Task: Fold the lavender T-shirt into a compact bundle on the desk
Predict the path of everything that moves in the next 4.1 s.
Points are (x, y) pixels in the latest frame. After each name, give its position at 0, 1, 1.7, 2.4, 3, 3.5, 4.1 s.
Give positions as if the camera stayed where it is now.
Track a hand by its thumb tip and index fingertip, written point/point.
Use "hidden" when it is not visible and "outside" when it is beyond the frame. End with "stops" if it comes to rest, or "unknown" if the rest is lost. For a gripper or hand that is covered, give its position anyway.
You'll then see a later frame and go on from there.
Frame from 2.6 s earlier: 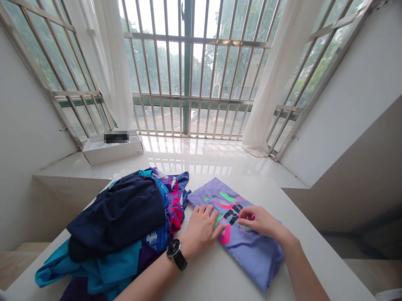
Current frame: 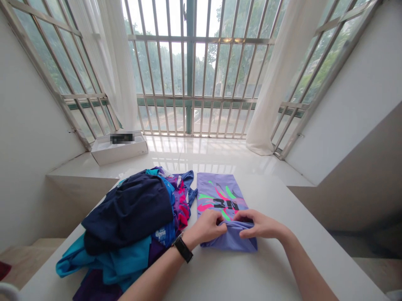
left hand: (223, 226)/(222, 230) (243, 261)/(244, 238) (240, 267)/(240, 247) (229, 229)/(240, 228) (228, 233)/(241, 232) (235, 256)/(232, 249) (234, 238)/(226, 247)
right hand: (241, 236)/(235, 227) (247, 224)/(243, 226) (249, 236)/(245, 235) (256, 216)/(256, 216) (247, 261)/(243, 247) (249, 255)/(248, 259) (239, 246)/(237, 246)

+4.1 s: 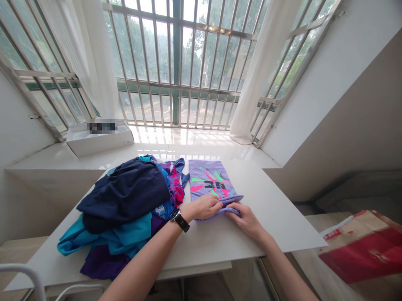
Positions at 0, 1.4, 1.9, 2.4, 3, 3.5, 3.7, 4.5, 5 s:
lavender T-shirt: (212, 187) (213, 187) (214, 188) (215, 188) (213, 186) (213, 186) (214, 186) (218, 203) (224, 217)
left hand: (222, 206)/(216, 215) (217, 212)/(229, 207) (219, 219)/(224, 216) (224, 218)/(216, 219) (226, 220)/(219, 203) (225, 217)/(222, 192) (226, 218)/(221, 192) (223, 256)/(223, 226) (219, 267)/(220, 245)
right hand: (226, 212)/(225, 213) (234, 207)/(242, 195) (239, 217)/(233, 216) (233, 209)/(234, 216) (221, 202)/(216, 192) (220, 202)/(217, 190) (220, 202)/(217, 190) (227, 241)/(225, 218) (234, 261)/(229, 242)

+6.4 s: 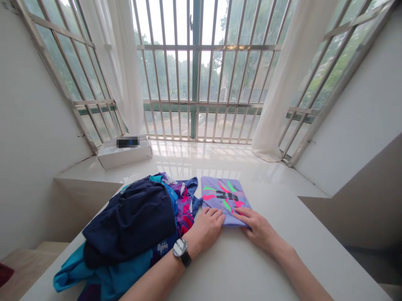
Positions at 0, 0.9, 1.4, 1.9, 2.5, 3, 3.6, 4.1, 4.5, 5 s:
lavender T-shirt: (225, 200) (233, 210) (231, 209) (231, 208) (231, 208) (228, 205) (234, 216) (234, 215) (235, 230) (242, 233)
left hand: (223, 226)/(227, 218) (218, 230)/(221, 229) (212, 210)/(211, 213) (209, 209)/(205, 213) (220, 217)/(221, 206) (227, 232)/(228, 214) (231, 238)/(240, 232) (228, 233)/(223, 223) (249, 274)/(243, 262) (238, 271)/(241, 238)
right hand: (246, 225)/(231, 214) (250, 224)/(249, 229) (250, 225)/(250, 223) (247, 220)/(253, 222) (249, 216)/(252, 213) (239, 224)/(239, 227) (251, 216)/(252, 209) (244, 221)/(246, 219) (251, 219)/(242, 213) (252, 215)/(248, 214)

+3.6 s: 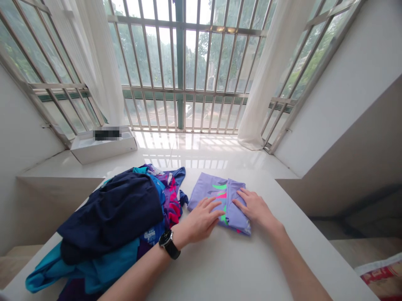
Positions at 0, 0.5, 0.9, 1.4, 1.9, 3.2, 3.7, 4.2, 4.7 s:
lavender T-shirt: (220, 201) (220, 200) (220, 213) (227, 214) (215, 199) (215, 196) (217, 195) (218, 195) (219, 199)
left hand: (217, 219)/(225, 214) (214, 216)/(210, 207) (232, 248)/(227, 238) (223, 247)/(226, 219) (220, 227)/(219, 215) (217, 227)/(215, 216) (206, 207)/(209, 209) (204, 195)/(204, 203) (200, 199)/(199, 206)
right hand: (235, 199)/(237, 193) (229, 204)/(231, 202) (235, 202)/(228, 197) (236, 198)/(233, 197) (227, 206)/(226, 211) (232, 214)/(223, 212) (237, 213)/(230, 205) (239, 199)/(238, 199) (235, 195)/(236, 198)

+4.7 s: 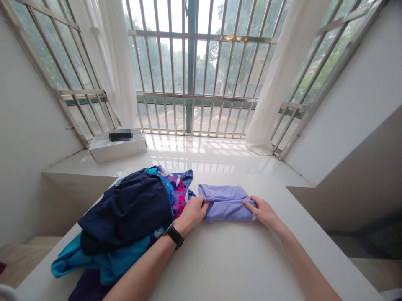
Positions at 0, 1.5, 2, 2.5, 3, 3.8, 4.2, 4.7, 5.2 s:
left hand: (207, 202)/(206, 209) (211, 204)/(206, 212) (209, 207)/(205, 213) stops
right hand: (243, 201)/(244, 203) (244, 199)/(243, 199) (242, 206)/(242, 206) (244, 214)/(241, 211) (246, 215)/(244, 214) (242, 211)/(245, 211) (242, 208)/(245, 211) (240, 205)/(243, 208) (238, 203)/(243, 205)

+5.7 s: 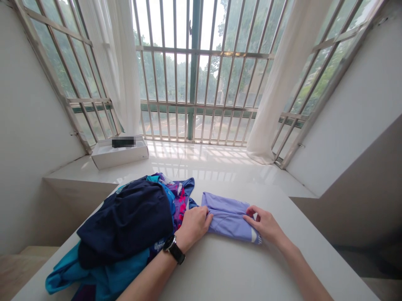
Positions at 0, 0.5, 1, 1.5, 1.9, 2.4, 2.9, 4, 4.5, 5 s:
lavender T-shirt: (229, 217) (230, 218) (230, 221) (230, 223) (231, 223) (231, 227) (234, 231) (224, 222) (228, 227) (232, 223)
left hand: (211, 215)/(207, 218) (210, 213)/(208, 216) (208, 214)/(206, 215) (208, 214)/(206, 216) (210, 215)/(207, 216) (210, 214)/(207, 216) (220, 221)/(219, 216) (221, 222)/(219, 218) (230, 248)/(223, 215) (226, 231)/(223, 214)
right hand: (243, 216)/(247, 216) (243, 217)/(248, 220) (243, 220)/(249, 226) (244, 223)/(251, 230) (244, 223)/(251, 230) (244, 229)/(254, 237) (244, 232)/(257, 241) (235, 258)/(232, 259) (232, 224)/(231, 226) (232, 224)/(232, 224)

